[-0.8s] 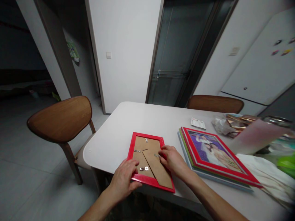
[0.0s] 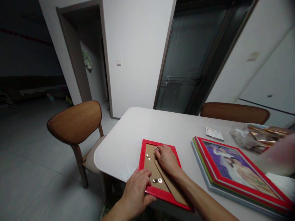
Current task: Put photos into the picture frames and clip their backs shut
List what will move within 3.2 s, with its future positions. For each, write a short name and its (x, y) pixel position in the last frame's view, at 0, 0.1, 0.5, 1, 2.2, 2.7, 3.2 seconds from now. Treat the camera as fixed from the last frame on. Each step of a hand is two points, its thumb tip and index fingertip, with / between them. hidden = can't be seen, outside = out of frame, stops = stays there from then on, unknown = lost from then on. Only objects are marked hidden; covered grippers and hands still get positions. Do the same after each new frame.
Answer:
red picture frame (couple in red dress and dark suit): (162, 173) (163, 172) (163, 171) (174, 177) (175, 172) (170, 175) (167, 169)
brown backing board with clips: (160, 172) (160, 172) (164, 169) (161, 162) (121, 159) stops
wedding photo of couple in red dress and dark suit: hidden hidden hidden hidden (166, 151) (143, 163) (145, 159)
left hand: (155, 202)/(153, 187) (156, 201)/(153, 187) (156, 199)/(154, 185) (148, 166)/(146, 154) (172, 171)/(181, 158) (128, 170)/(130, 159) (140, 180)/(149, 160)
right hand: (155, 150)/(154, 151) (158, 149)/(157, 149) (161, 165)/(161, 158) (165, 170)/(162, 160) (187, 165)/(190, 153) (187, 172)/(185, 162) (151, 152)/(147, 149)

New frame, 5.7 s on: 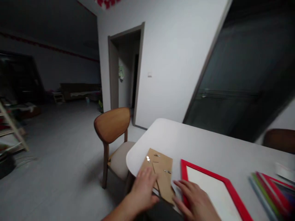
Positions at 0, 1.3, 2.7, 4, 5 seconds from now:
red picture frame (couple in red dress and dark suit): (212, 195) (218, 204) (220, 202) (215, 206) (284, 203)
brown backing board with clips: (158, 173) (225, 203) (226, 200) (218, 203) (256, 173)
wedding photo of couple in red dress and dark suit: (212, 195) hidden hidden hidden outside
left hand: (161, 196)/(163, 179) outside/(213, 213) outside outside outside/(261, 191)
right hand: (173, 200)/(172, 186) outside/(235, 217) outside (205, 174)/(202, 175) outside/(278, 207)

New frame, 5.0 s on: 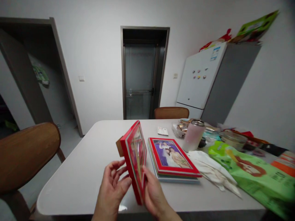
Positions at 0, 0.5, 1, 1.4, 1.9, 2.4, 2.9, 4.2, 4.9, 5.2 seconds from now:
red picture frame (couple in red dress and dark suit): (136, 160) (176, 153) (144, 145) (126, 138) (116, 139) (116, 139) (123, 152) (131, 187) stops
brown backing board with clips: (124, 149) hidden hidden hidden hidden hidden hidden (132, 185) (129, 185) (129, 185)
wedding photo of couple in red dress and dark suit: (139, 157) (176, 152) (144, 143) (126, 136) (123, 137) (117, 138) (124, 151) hidden hidden hidden
red picture frame with purple wedding photo: (171, 156) (171, 156) (144, 158) (126, 149) (125, 147) (122, 144) (119, 140) stops
stack of green and pale blue picture frames: (173, 178) (173, 178) (144, 162) (127, 152) (124, 154) stops
left hand: (128, 173)/(120, 162) (166, 160)/(160, 150) (128, 146)/(127, 147) (114, 145)/(113, 146) (133, 137)/(120, 119) (106, 132)/(117, 149) (116, 157)/(118, 157) (115, 190)/(115, 172) (112, 191)/(114, 173) (111, 190)/(113, 173)
right hand: (143, 165)/(137, 163) (184, 150)/(183, 151) (155, 148)/(150, 146) (141, 137)/(140, 136) (130, 140)/(134, 119) (128, 130)/(126, 147) (122, 167)/(120, 160) (144, 177)/(140, 173) (129, 175)/(128, 171) (117, 173)/(116, 175)

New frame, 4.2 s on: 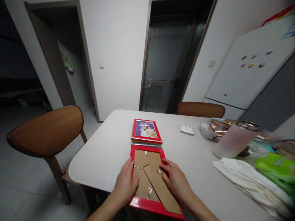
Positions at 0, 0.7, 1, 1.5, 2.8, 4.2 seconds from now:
red picture frame (couple in red dress and dark suit): (151, 178) (150, 178) (149, 178) (149, 177) (150, 177) (157, 181)
brown backing board with clips: (151, 176) (149, 176) (149, 176) (149, 176) (111, 167) (101, 170)
wedding photo of couple in red dress and dark suit: hidden hidden hidden hidden (149, 175) (128, 171)
left hand: (134, 177)/(134, 160) (131, 176)/(133, 160) (130, 176)/(132, 160) (131, 176)/(134, 160) (106, 160)/(106, 162) (113, 183)/(114, 172)
right hand: (165, 171)/(159, 167) (149, 166)/(147, 162) (136, 161)/(135, 162) (147, 161)/(143, 152) (165, 170)/(165, 158) (171, 167)/(171, 160)

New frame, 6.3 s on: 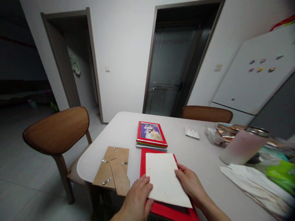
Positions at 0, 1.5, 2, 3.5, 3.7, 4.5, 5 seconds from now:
red picture frame (couple in red dress and dark suit): (165, 184) (165, 184) (165, 178) stops
brown backing board with clips: (113, 169) (164, 180) (163, 177) stops
left hand: (150, 200)/(155, 187) (158, 207)/(157, 188) (160, 205)/(159, 190) (162, 215)/(161, 195) (162, 215)/(160, 196) (161, 217)/(160, 197) (164, 217)/(161, 194)
right hand: (175, 170)/(169, 162) (177, 196)/(170, 181) (175, 193)/(169, 179) (179, 174)/(173, 175) (180, 174)/(174, 173) (155, 156)/(155, 158) (168, 151)/(168, 154)

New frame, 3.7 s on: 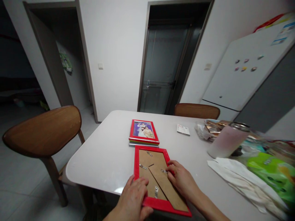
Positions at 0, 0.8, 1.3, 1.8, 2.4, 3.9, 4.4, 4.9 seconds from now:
red picture frame (couple in red dress and dark suit): (155, 177) (154, 177) (156, 177) (190, 169) (195, 163) (190, 163) stops
red picture frame with purple wedding photo: (144, 131) (144, 131) (144, 131) (144, 131) (144, 131) (145, 177) stops
left hand: (151, 212)/(150, 194) (151, 215)/(150, 195) (154, 214)/(152, 192) (191, 207)/(171, 178) (185, 179)/(183, 164) (152, 213)/(161, 201) (145, 218)/(145, 197) (143, 218)/(137, 202)
right hand: (170, 171)/(165, 170) (147, 155)/(146, 157) (160, 148)/(159, 152) (180, 176)/(172, 175) (204, 158)/(201, 157) (160, 174)/(155, 164) (162, 178)/(158, 167) (156, 177)/(150, 171)

